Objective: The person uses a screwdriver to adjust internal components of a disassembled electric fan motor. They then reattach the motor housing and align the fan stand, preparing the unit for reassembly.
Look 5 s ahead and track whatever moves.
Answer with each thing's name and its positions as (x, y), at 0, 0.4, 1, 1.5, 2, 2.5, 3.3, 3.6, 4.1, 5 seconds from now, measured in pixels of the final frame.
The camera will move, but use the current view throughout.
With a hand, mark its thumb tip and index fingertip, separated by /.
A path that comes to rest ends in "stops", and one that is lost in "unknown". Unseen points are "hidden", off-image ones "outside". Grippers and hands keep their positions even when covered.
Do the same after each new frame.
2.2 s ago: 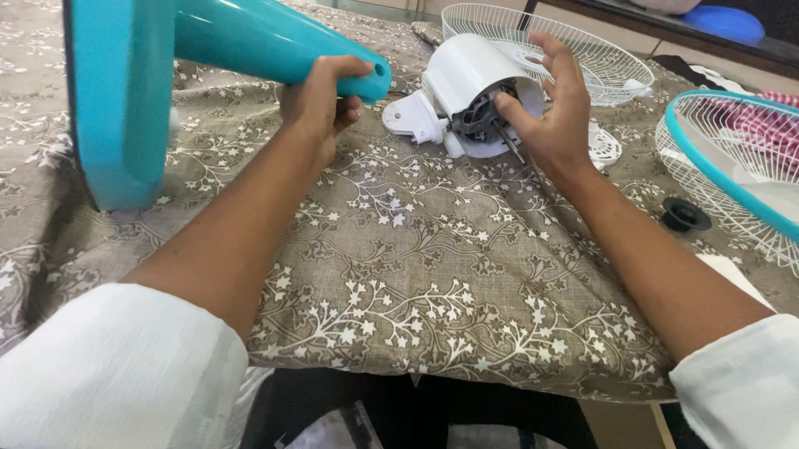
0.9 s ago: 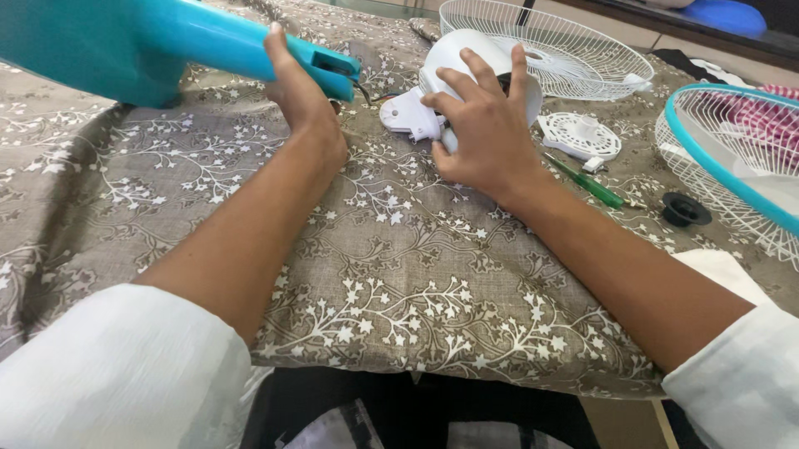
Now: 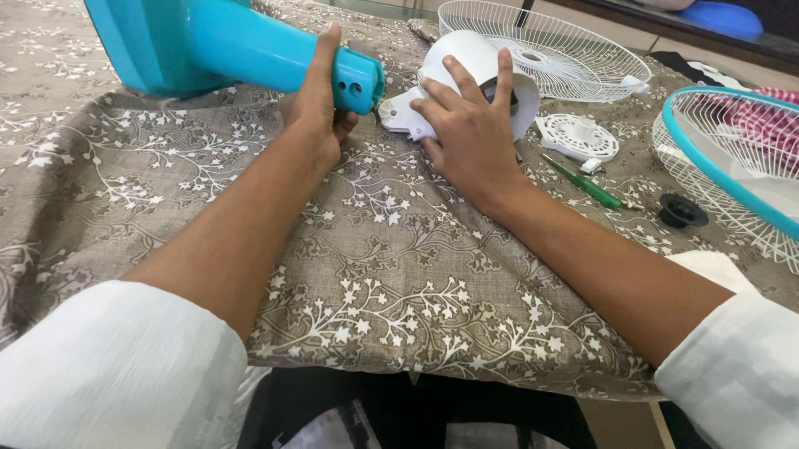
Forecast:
turquoise fan stand: (222, 44) (213, 44) (207, 33) (197, 22) (199, 22) (212, 23) (239, 17) (239, 17) (223, 15) (235, 15)
white fan motor housing: (474, 82) (478, 80) (491, 76) (483, 79) (493, 79) (510, 86) (518, 84) (518, 84) (516, 86) (525, 87)
left hand: (335, 27)/(335, 73) (315, 31)/(318, 68) (341, 47)/(278, 64) (343, 46)/(275, 56) (344, 47)/(273, 59) (351, 45)/(286, 54) (364, 47)/(296, 55) (357, 28)/(323, 25) (358, 32)/(333, 15) (350, 23)/(328, 9)
right hand: (425, 139)/(413, 107) (427, 133)/(417, 108) (447, 101)/(448, 76) (453, 141)/(470, 59) (470, 126)/(497, 56) (511, 98)/(549, 53) (541, 79)/(566, 49) (543, 77)/(565, 50) (539, 81)/(563, 51) (568, 74)/(578, 37)

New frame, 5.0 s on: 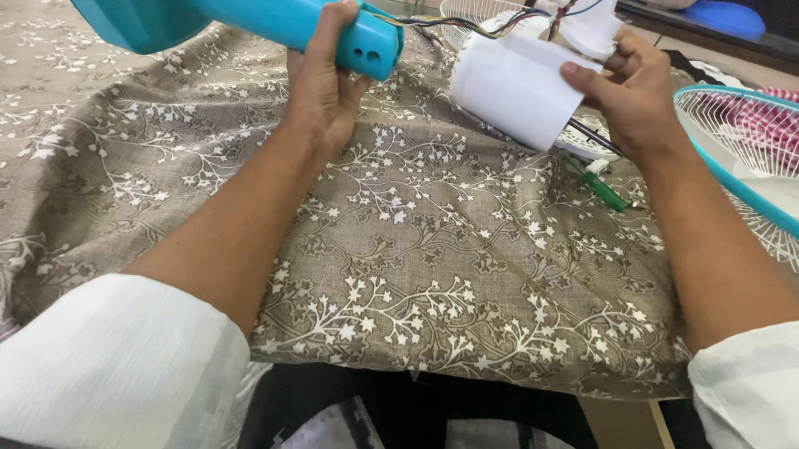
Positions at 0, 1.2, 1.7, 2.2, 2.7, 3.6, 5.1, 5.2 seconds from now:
turquoise fan stand: (231, 12) (246, 33) (273, 35) (262, 37) (261, 34) (279, 35) (239, 38) (243, 38)
white fan motor housing: (524, 85) (498, 148) (491, 136) (487, 130) (479, 124) (481, 127) (508, 117) (511, 115)
left hand: (347, 20)/(326, 6) (342, 37)/(349, 47) (373, 47)/(366, 58) (364, 33)/(382, 50) (360, 37)/(376, 57) (375, 49)/(375, 84) (373, 60)/(361, 71) (377, 61)/(354, 71)
right hand: (567, 72)/(577, 34) (550, 102)/(511, 106) (537, 78)/(513, 97) (564, 119)/(547, 106) (555, 96)/(532, 85) (533, 69)/(509, 91) (538, 65)/(513, 80) (545, 68)/(520, 83)

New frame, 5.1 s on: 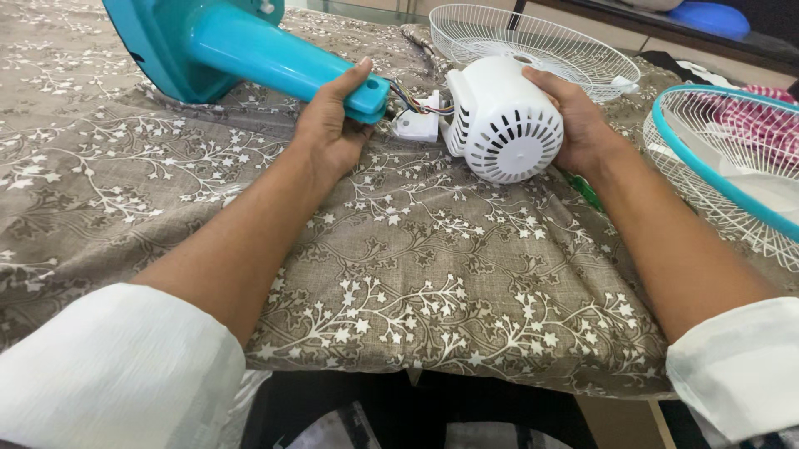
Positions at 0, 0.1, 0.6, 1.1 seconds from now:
white fan motor housing: (499, 118) (502, 117) (501, 116) (492, 138)
left hand: (365, 64)/(353, 74) (368, 65)/(347, 74) (370, 70)/(305, 74) (357, 57)/(349, 63)
right hand: (527, 67)/(503, 82) (534, 70)/(511, 85) (535, 53)/(539, 53) (420, 107)/(422, 60)

